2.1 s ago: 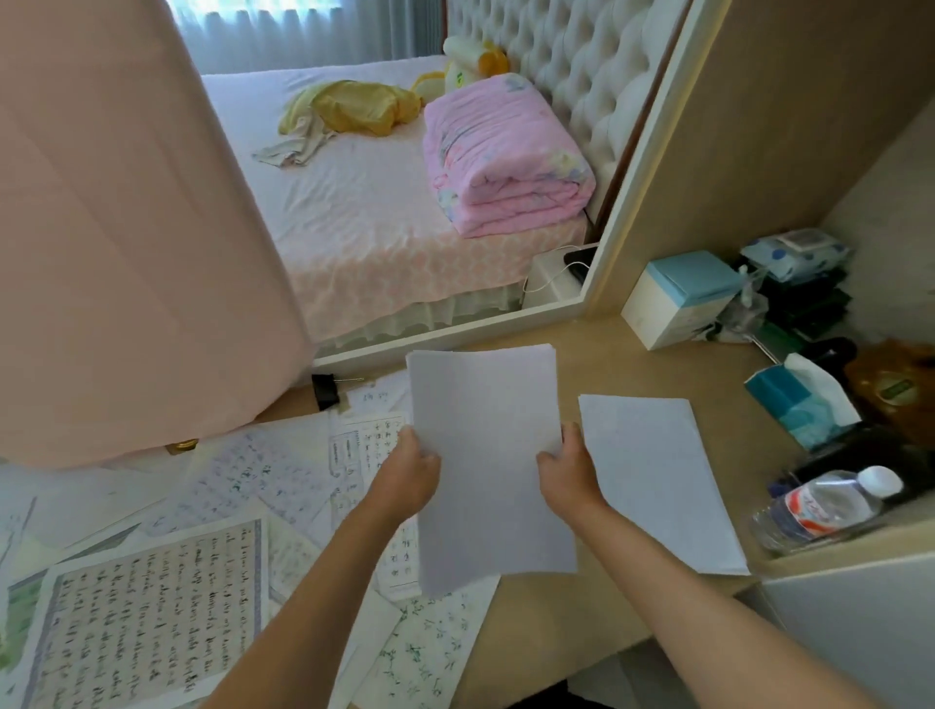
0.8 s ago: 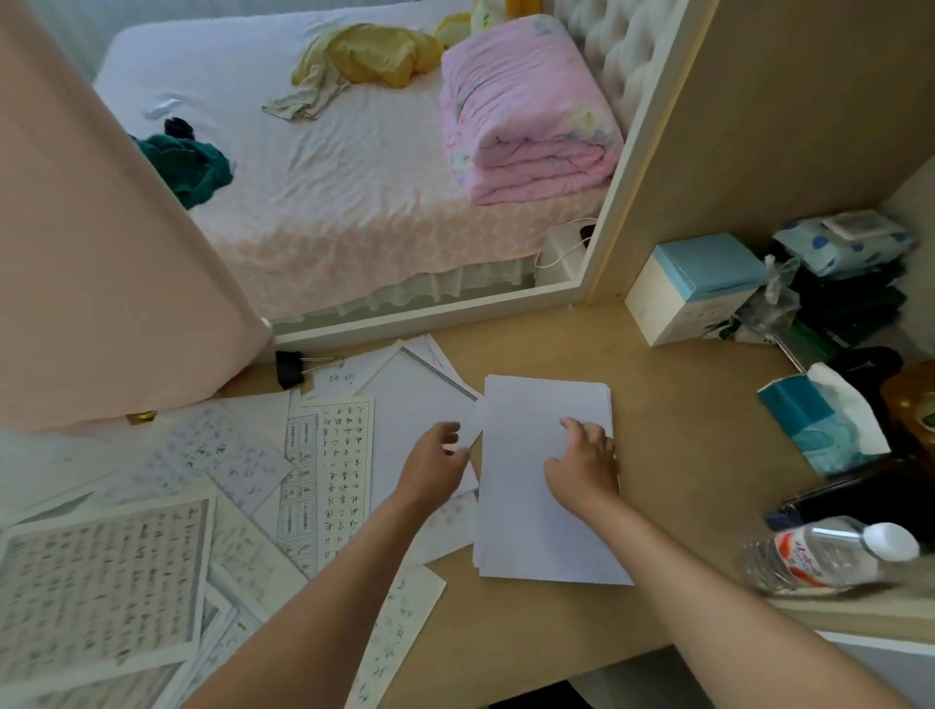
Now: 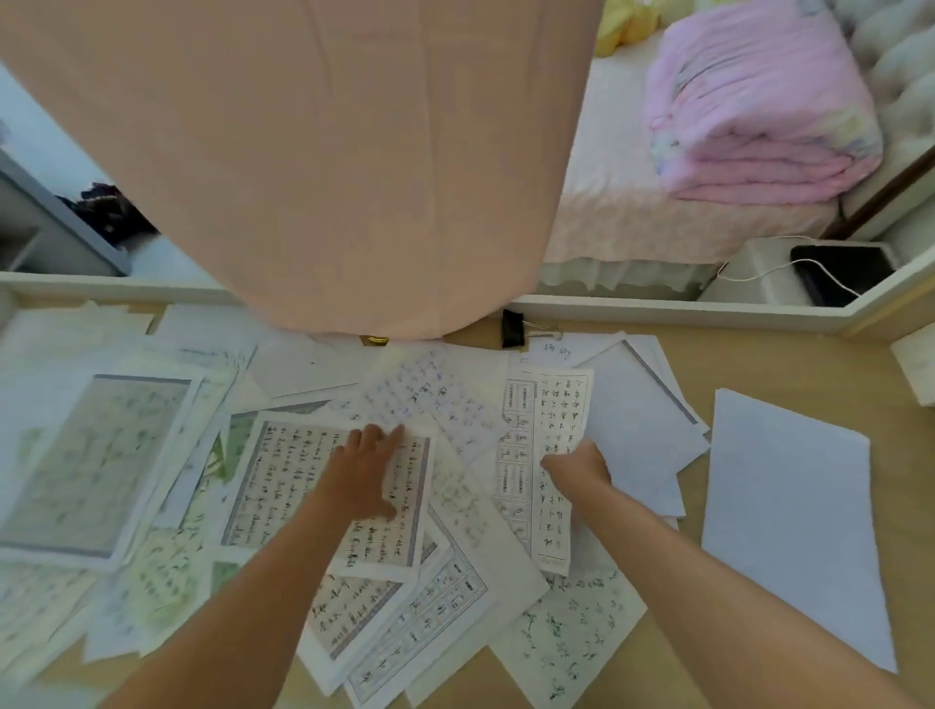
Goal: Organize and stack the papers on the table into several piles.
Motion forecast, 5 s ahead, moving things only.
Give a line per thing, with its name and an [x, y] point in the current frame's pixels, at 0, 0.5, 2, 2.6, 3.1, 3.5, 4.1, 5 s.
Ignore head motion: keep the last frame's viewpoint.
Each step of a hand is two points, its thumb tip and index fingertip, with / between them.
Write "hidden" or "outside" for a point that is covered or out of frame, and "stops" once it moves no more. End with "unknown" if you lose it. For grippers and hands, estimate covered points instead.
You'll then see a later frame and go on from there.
papers topped by purple-bordered black handwriting: [324, 494] [341, 501] [442, 515] [407, 563] [379, 536] [405, 532] [414, 551] [462, 579]
left hand: [398, 517]/[395, 420] [378, 448]/[377, 437] [325, 553]/[305, 549] [299, 631]/[286, 618] [317, 610]/[317, 589] [260, 549]/[229, 501] [263, 502]/[266, 502] [305, 528]/[304, 520]
right hand: [553, 465]/[562, 450] [461, 487]/[479, 450] [450, 495]/[447, 476] [436, 532]/[434, 510] [402, 542]/[423, 486] [416, 503]/[418, 492] [422, 530]/[421, 485] [466, 531]/[467, 511]

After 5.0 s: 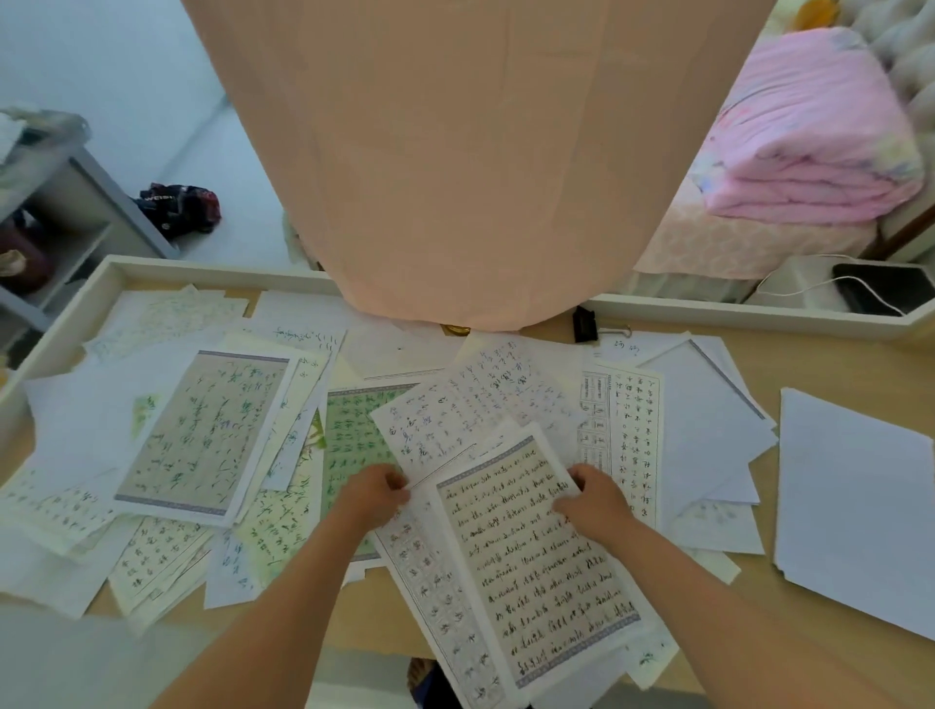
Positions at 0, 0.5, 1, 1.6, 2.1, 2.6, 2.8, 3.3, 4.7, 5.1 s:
papers topped by purple-bordered black handwriting: [536, 558] [535, 552] [521, 536] [585, 458] [569, 428] [478, 412] [456, 420] [488, 417] [546, 490] [557, 483]
papers topped by green calligraphy sheet: [358, 446] [358, 446] [358, 446] [358, 446] [358, 446] [358, 446] [358, 446] [358, 446] [418, 487] [441, 482]
left hand: [405, 496]/[402, 489] [405, 462]/[390, 459] [470, 490]/[449, 467] [455, 426]/[426, 371] [463, 433]/[465, 436] [434, 426]/[422, 411] [415, 435]/[404, 423] [438, 432]/[436, 415] [404, 490]/[340, 475] [437, 495]/[384, 493]
right hand: [558, 504]/[557, 486] [548, 503]/[547, 482] [571, 524]/[566, 482] [642, 465]/[646, 443] [615, 453]/[618, 435] [560, 447]/[568, 419] [565, 439]/[592, 417] [530, 432]/[549, 412] [610, 495]/[627, 446] [539, 529]/[510, 487]

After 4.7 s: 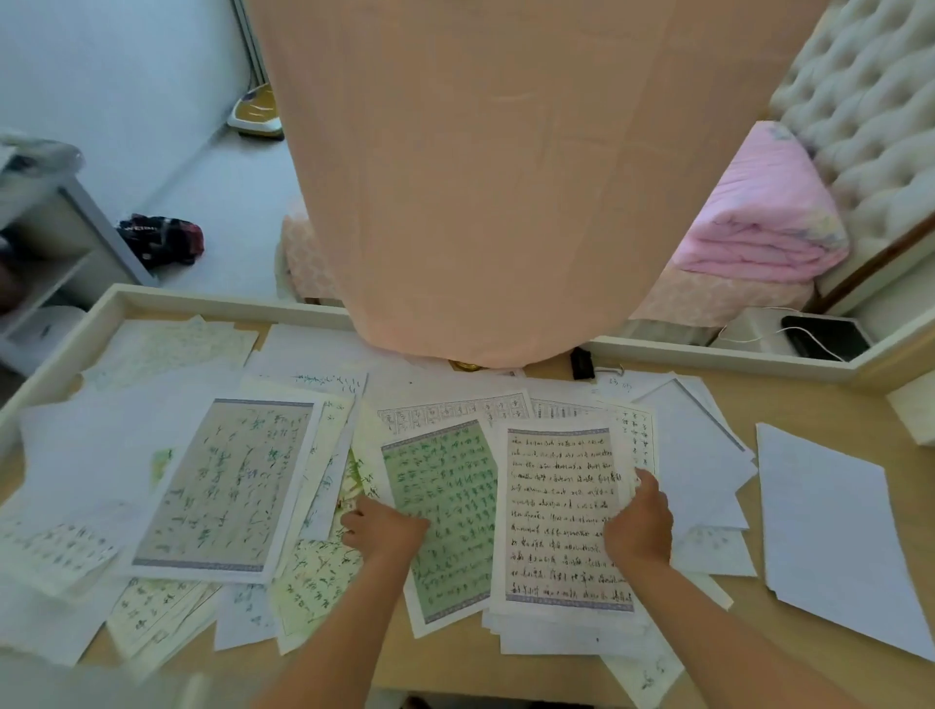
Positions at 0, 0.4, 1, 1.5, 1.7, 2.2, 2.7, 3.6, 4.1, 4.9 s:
papers topped by purple-bordered black handwriting: [565, 516] [577, 508] [623, 586] hidden hidden hidden hidden hidden hidden hidden
papers topped by green calligraphy sheet: [446, 515] [455, 512] [526, 485] [579, 529] [566, 530] [590, 525] [663, 527] [630, 504] [646, 485] [674, 462]
white bordered character practice sheet: [453, 408] [453, 408] [453, 408] [453, 408] [453, 408] [511, 436] [570, 479] hidden hidden hidden
left hand: [426, 520]/[360, 506] [458, 525]/[403, 524] [490, 485]/[483, 467] [538, 521]/[487, 480] [541, 524]/[491, 490] [519, 511]/[503, 476] [548, 441]/[535, 423] [610, 478]/[593, 458] [634, 468]/[600, 407] [656, 453]/[630, 411]
right hand: [622, 521]/[634, 475] [556, 557]/[525, 517] [595, 436]/[556, 452] [611, 520]/[637, 494] [616, 515]/[621, 505] [642, 509]/[635, 485] [708, 510]/[701, 495] [690, 493]/[679, 467] [729, 478]/[709, 456] [731, 474]/[757, 425]

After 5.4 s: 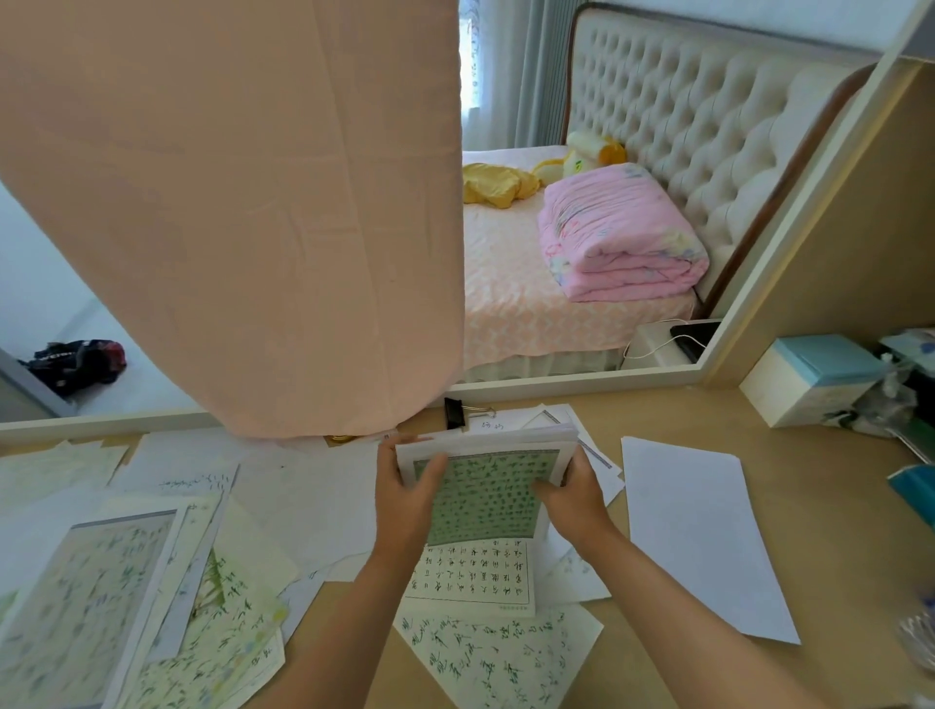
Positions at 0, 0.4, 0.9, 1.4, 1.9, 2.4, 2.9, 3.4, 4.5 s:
papers topped by green calligraphy sheet: [488, 490] [486, 483] [477, 468] [464, 489] [463, 510] [472, 507] [493, 486] [565, 492] [695, 531]
left hand: [444, 453]/[423, 439] [455, 442]/[425, 418] [461, 435]/[471, 422] [389, 474]/[384, 463] [379, 474]/[384, 478] [433, 476]/[439, 471] [440, 489]/[438, 461] [512, 489]/[511, 480] [663, 509]/[623, 471]
right hand: [533, 484]/[538, 449] [537, 485]/[533, 460] [521, 438]/[503, 432] [542, 501]/[540, 474] [542, 519]/[533, 498] [538, 479]/[556, 447] [544, 504]/[554, 475] [631, 503]/[631, 487] [748, 514]/[753, 496]

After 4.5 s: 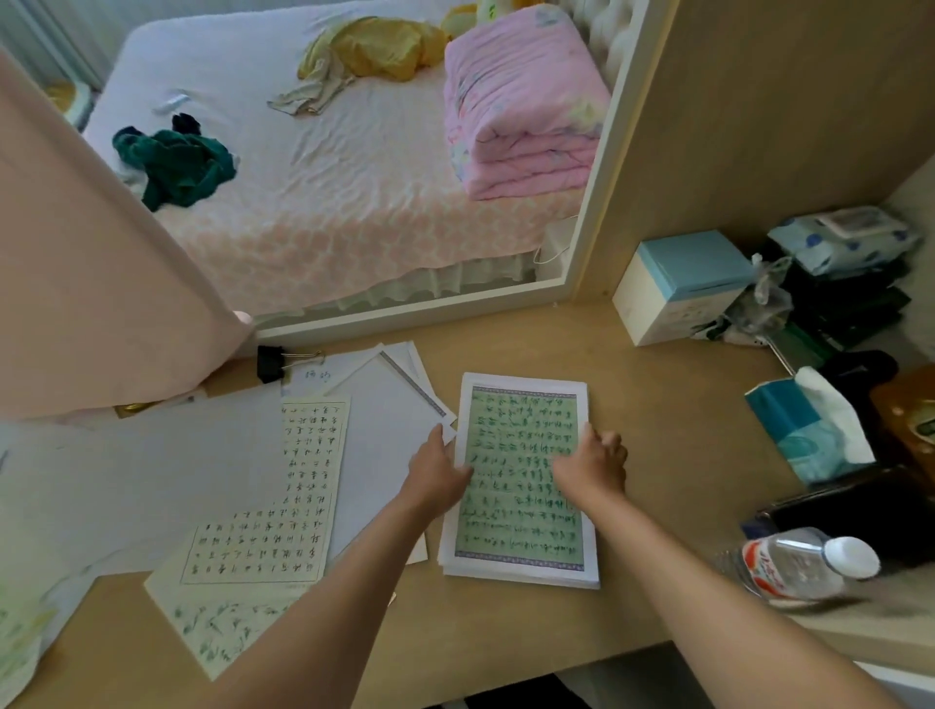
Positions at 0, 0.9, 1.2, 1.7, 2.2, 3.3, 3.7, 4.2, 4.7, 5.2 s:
loose papers topped by blank white sheet: [168, 460] [191, 472] [199, 475] [226, 494] [249, 489] [317, 506] [335, 498] [347, 478] [340, 479] [363, 494]
cream grid sheet with black characters: [278, 504] [273, 517] [272, 516] [293, 514] [351, 470] [314, 386] [344, 381] [350, 371] [338, 373] [336, 385]
left hand: [472, 465]/[441, 422] [187, 535]/[178, 486] [181, 534]/[196, 519] [201, 480]/[192, 426] [214, 480]/[186, 431] [240, 474]/[249, 461] [255, 449]/[251, 422] [247, 497]/[250, 465] [277, 480]/[258, 455] [271, 484]/[270, 472]
right hand: [566, 461]/[582, 436] [292, 493]/[301, 483] [280, 492]/[279, 499] [280, 509]/[295, 496] [375, 476]/[378, 462] [351, 472]/[364, 452] [381, 477]/[392, 464] [393, 466]/[410, 445] [374, 473]/[420, 451] [399, 471]/[403, 467]

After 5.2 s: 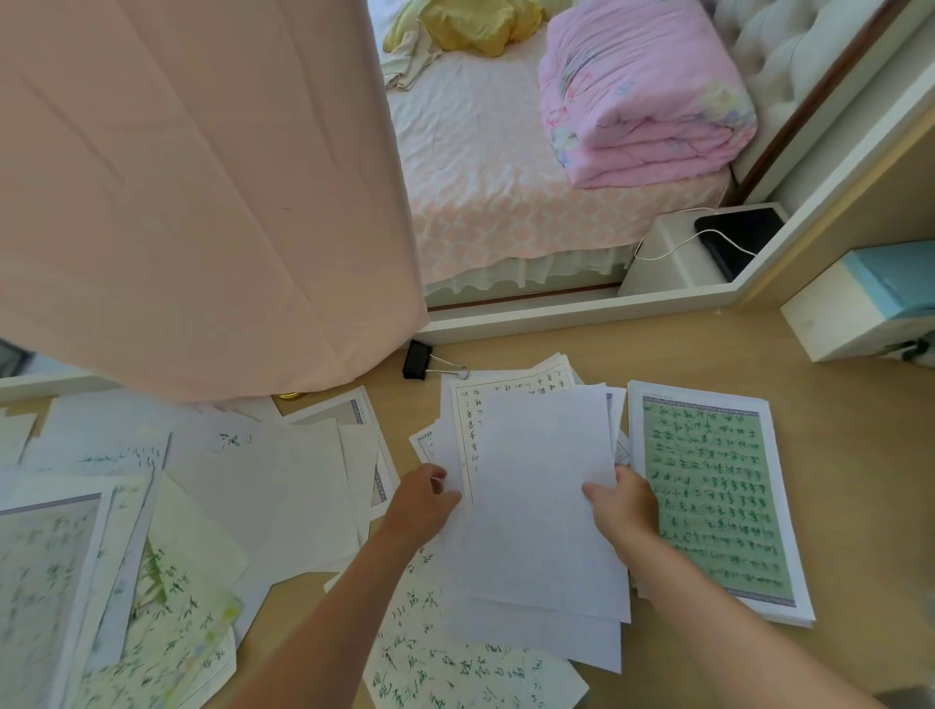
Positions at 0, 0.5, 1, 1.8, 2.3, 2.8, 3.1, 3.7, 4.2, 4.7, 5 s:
loose papers topped by blank white sheet: [544, 504] [549, 535] [514, 559] [476, 614] [532, 561] [490, 602] [477, 611] [513, 593] [519, 527] [503, 496] [491, 491]
cream grid sheet with black characters: [504, 386] [462, 449] [436, 452] [404, 489] [479, 441] hidden hidden hidden hidden hidden hidden
cream sheet with green cursive writing: [438, 651] [425, 637] [414, 648] [386, 652] [409, 617] [387, 582] hidden hidden hidden hidden hidden
left hand: [457, 488]/[447, 474] [440, 579]/[402, 498] [407, 537]/[386, 488] [373, 591]/[327, 528] [398, 603]/[344, 571] [432, 591]/[368, 568] [418, 585]/[375, 582] [453, 556]/[435, 544] [433, 465]/[424, 431] [456, 478]/[424, 435] [457, 516]/[417, 441]
right hand: [589, 485]/[592, 480] [597, 505]/[593, 492] [555, 520]/[546, 501] [492, 563]/[491, 544] [558, 536]/[567, 500] [524, 558]/[521, 505] [514, 569]/[514, 535] [539, 549]/[542, 516] [575, 497]/[579, 494] [552, 490]/[561, 459] [545, 478]/[561, 448]

